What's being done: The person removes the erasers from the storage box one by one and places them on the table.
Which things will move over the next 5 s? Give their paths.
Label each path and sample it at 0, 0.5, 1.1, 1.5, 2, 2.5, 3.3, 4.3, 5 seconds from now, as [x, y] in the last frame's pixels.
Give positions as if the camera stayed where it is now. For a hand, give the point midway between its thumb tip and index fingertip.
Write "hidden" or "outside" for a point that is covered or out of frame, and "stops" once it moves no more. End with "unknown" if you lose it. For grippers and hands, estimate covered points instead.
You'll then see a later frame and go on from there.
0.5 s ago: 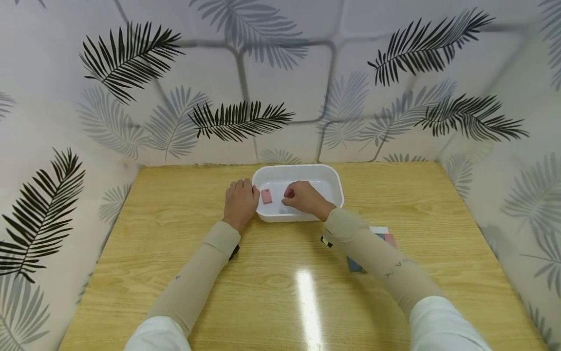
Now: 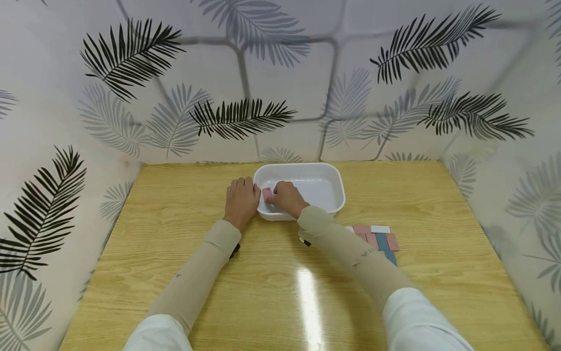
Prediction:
small pink eraser: [267, 195] [267, 193] [285, 185] [305, 184] [341, 196] [374, 211] [404, 257] stops
right hand: [274, 196] [271, 194] [287, 188] [307, 186] [340, 198] [369, 212] [400, 255] [396, 256] [393, 237]

